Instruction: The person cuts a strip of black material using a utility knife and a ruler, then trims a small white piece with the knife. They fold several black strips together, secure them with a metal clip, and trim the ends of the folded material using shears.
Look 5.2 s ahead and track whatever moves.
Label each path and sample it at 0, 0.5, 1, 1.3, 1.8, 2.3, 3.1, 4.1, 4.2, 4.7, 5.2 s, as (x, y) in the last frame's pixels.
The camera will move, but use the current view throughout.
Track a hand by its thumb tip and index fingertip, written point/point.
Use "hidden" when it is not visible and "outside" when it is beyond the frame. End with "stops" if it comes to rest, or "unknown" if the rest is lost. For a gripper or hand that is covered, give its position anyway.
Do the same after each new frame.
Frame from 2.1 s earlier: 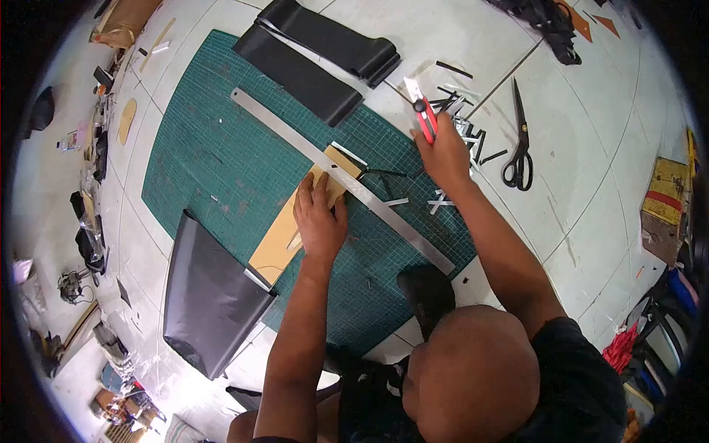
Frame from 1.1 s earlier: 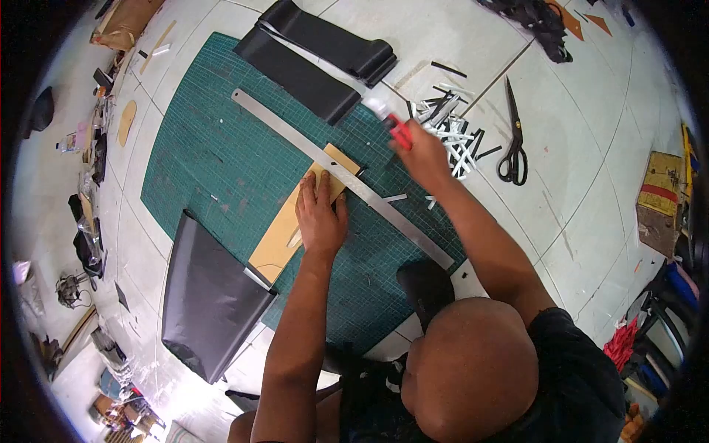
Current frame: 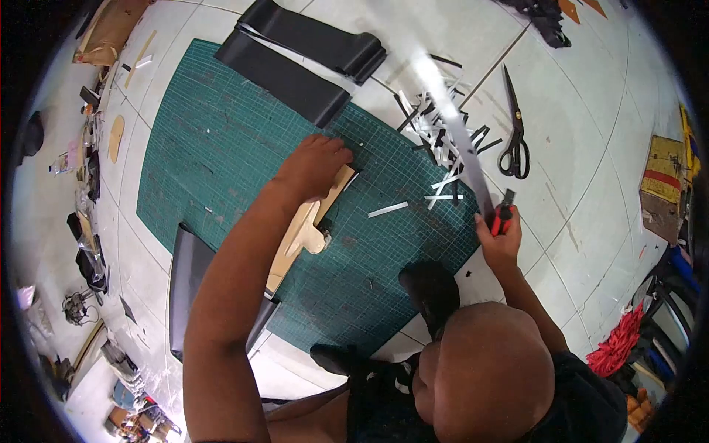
red utility knife: (503, 213) (522, 202) (520, 200) (519, 201) (518, 199) (517, 200) (513, 198) (494, 214) (469, 208) (386, 215) (346, 213)
long steel ruler: (454, 127) (497, 135) (496, 132) (498, 136) (496, 136) (496, 134) (494, 134) (449, 120) (415, 131) (315, 174) (290, 191)
tan cardboard template with stack of black strips: (306, 224) (305, 225) (302, 223) (305, 222) (301, 223) (289, 216) (273, 239) (272, 233) (275, 228) (274, 224) (263, 248)
large metal bulldog clip: (310, 233) (310, 233) (310, 233) (310, 233) (310, 233) (304, 221) (245, 244) (248, 242) (250, 237) (249, 233) (243, 242)
left hand: (331, 185)/(348, 160) (332, 183)/(347, 157) (333, 181)/(346, 160) (334, 181)/(346, 160) (327, 188)/(343, 164) (310, 163)/(318, 145) (217, 276)/(224, 275) (232, 285)/(236, 285) (233, 282)/(238, 281) (230, 277)/(220, 283) (299, 215)/(282, 199)
right hand: (478, 219)/(494, 211) (497, 209)/(509, 207) (496, 207)/(508, 204) (496, 206)/(507, 207) (495, 206)/(506, 208) (495, 205)/(506, 207) (494, 203)/(504, 206) (465, 216)/(478, 208) (438, 220)/(453, 209) (373, 239)/(382, 223) (344, 239)/(354, 219)

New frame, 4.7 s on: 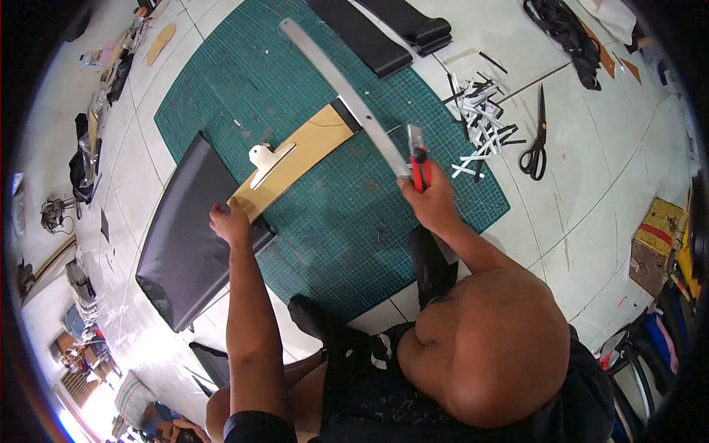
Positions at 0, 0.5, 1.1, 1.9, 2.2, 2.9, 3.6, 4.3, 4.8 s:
red utility knife: (420, 163) (384, 151) (386, 200) (391, 196) (393, 196) (384, 129) (341, 114) (362, 129) (337, 108)
long steel ruler: (362, 113) (331, 121) (335, 125) (340, 122) (338, 121) (333, 114) (322, 99) stops
left hand: (233, 197)/(219, 202) (335, 143)/(325, 123) (341, 147)/(317, 107) (346, 143)/(318, 103) (347, 145)/(318, 99) (345, 144)/(317, 97) (346, 139)/(312, 91) (346, 144)/(312, 91) (341, 142)/(312, 91)
right hand: (403, 181)/(413, 171) (375, 174)/(388, 160) (388, 217)/(397, 196) (393, 209)/(403, 190) (392, 208)/(402, 190) (386, 149)/(397, 144) (349, 137)/(358, 127) (371, 146)/(379, 141) (344, 131)/(356, 121)

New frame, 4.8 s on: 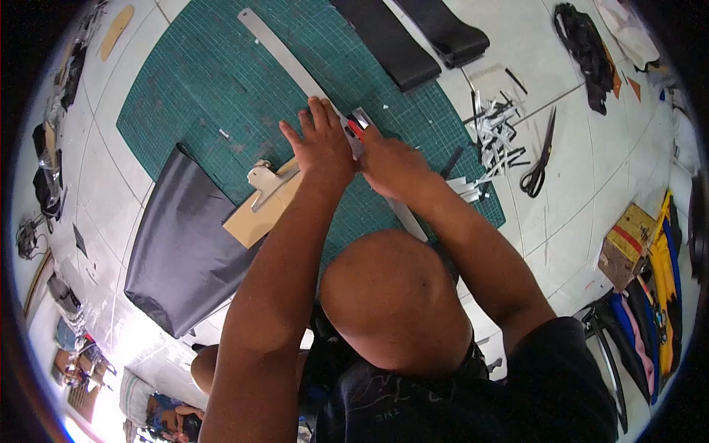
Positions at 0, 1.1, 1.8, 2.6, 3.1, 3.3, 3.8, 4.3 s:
red utility knife: (354, 128) (383, 167) (355, 130) (360, 133) (398, 180) (383, 149) (381, 164) (366, 136)
right hand: (365, 160)/(376, 145) (396, 193)/(403, 180) (364, 154)/(377, 143) (371, 161)/(380, 153) (411, 205)/(420, 196) (395, 177)/(405, 169) (395, 191)/(400, 175) (377, 164)/(386, 156)

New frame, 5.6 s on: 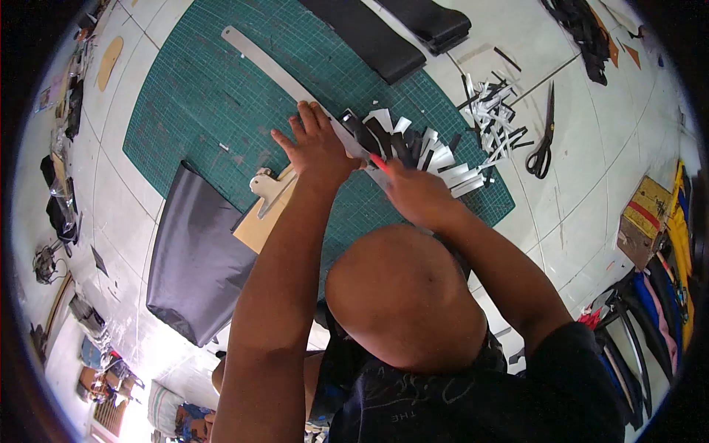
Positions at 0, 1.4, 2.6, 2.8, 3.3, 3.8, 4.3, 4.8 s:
red utility knife: (378, 162) (353, 134) (383, 166) (411, 187) (353, 135) (439, 165) (395, 148) (388, 198)
long steel ruler: (333, 124) (332, 124) (332, 124) (332, 124) (332, 126) (335, 127) (339, 133) (348, 141)
bunch of black and white offcuts: (424, 153) (424, 153) (424, 153) (424, 153) (424, 153) (421, 150) (437, 151) (447, 154)
right hand: (394, 181)/(397, 170) (368, 160)/(377, 149) (398, 188)/(406, 179) (426, 208)/(435, 202) (366, 160)/(376, 147) (430, 180)/(437, 176) (403, 164)/(412, 152) (399, 219)/(412, 200)

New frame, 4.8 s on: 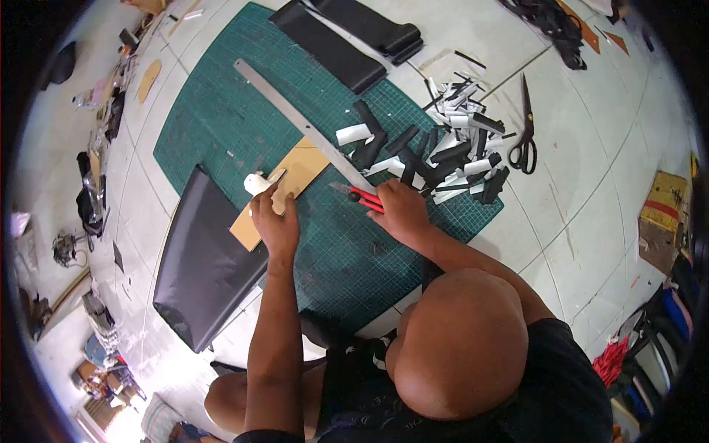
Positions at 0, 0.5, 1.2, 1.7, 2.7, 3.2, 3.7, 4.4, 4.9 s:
red utility knife: (363, 198) (527, 159) (550, 185) (525, 195) (492, 147) (503, 232) (506, 243) stops
long steel ruler: (327, 147) (500, 105) (534, 99) stops
tan cardboard template with stack of black strips: (282, 190) (289, 180) (284, 187) (284, 187) (284, 187) (277, 195) (293, 188) (283, 207) (267, 229)
large metal bulldog clip: (259, 184) (259, 184) (259, 184) (259, 184) (259, 184) (259, 184) (270, 187) (264, 209) (334, 144)
bunch of black and white offcuts: (432, 161) (432, 161) (441, 161) (457, 166) (472, 126) stops
left hand: (289, 195)/(274, 183) (240, 215)/(233, 212) (403, 148)/(362, 120) (413, 187)/(367, 175) (219, 245)/(217, 236) (246, 255)/(239, 237) (264, 225)/(250, 205) (261, 239)/(254, 224) (252, 260)/(253, 243)
right hand: (370, 214)/(381, 195) (516, 171)/(526, 165) (535, 185)/(545, 188) (512, 193)/(520, 186) (475, 150)/(487, 146) (514, 232)/(525, 216) (399, 195)/(380, 172) (235, 200)/(242, 196) (316, 127)/(317, 133)

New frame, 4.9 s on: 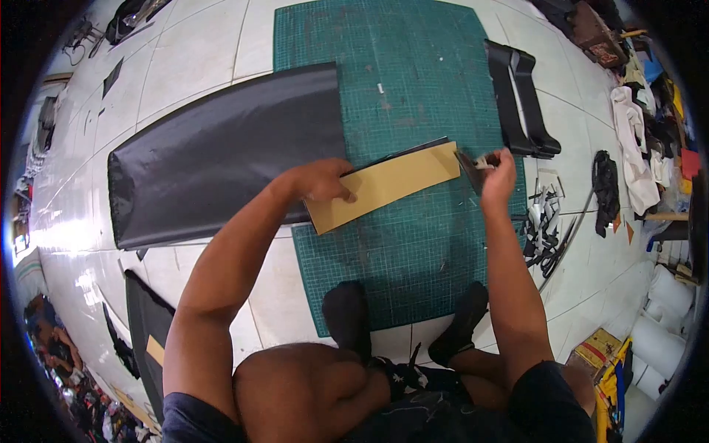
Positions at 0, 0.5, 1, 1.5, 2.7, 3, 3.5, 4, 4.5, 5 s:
red utility knife: (509, 315) (509, 315) (509, 315) (509, 315) (509, 315) (509, 315) (533, 301) (539, 132) outside outside
tan cardboard template with stack of black strips: (382, 184) (217, 234) (206, 305) (207, 304) (247, 314) stops
large metal bulldog clip: (474, 168) (465, 194) (461, 187) (418, 229) (422, 250) (422, 250) (422, 250) (422, 250) hidden hidden
left hand: (354, 202)/(352, 184) (207, 272)/(207, 256) (229, 322)/(229, 318) (230, 321)/(222, 327) (296, 243)/(305, 241) (316, 113)/(317, 114) (402, 46)/(384, 32) stops
right hand: (499, 154)/(489, 155) (481, 177)/(478, 185) (470, 161)/(472, 170) (410, 210)/(421, 211) (540, 246)/(544, 249) (526, 303)/(534, 303) (532, 287)/(536, 288) (536, 117)/(535, 115) outside outside

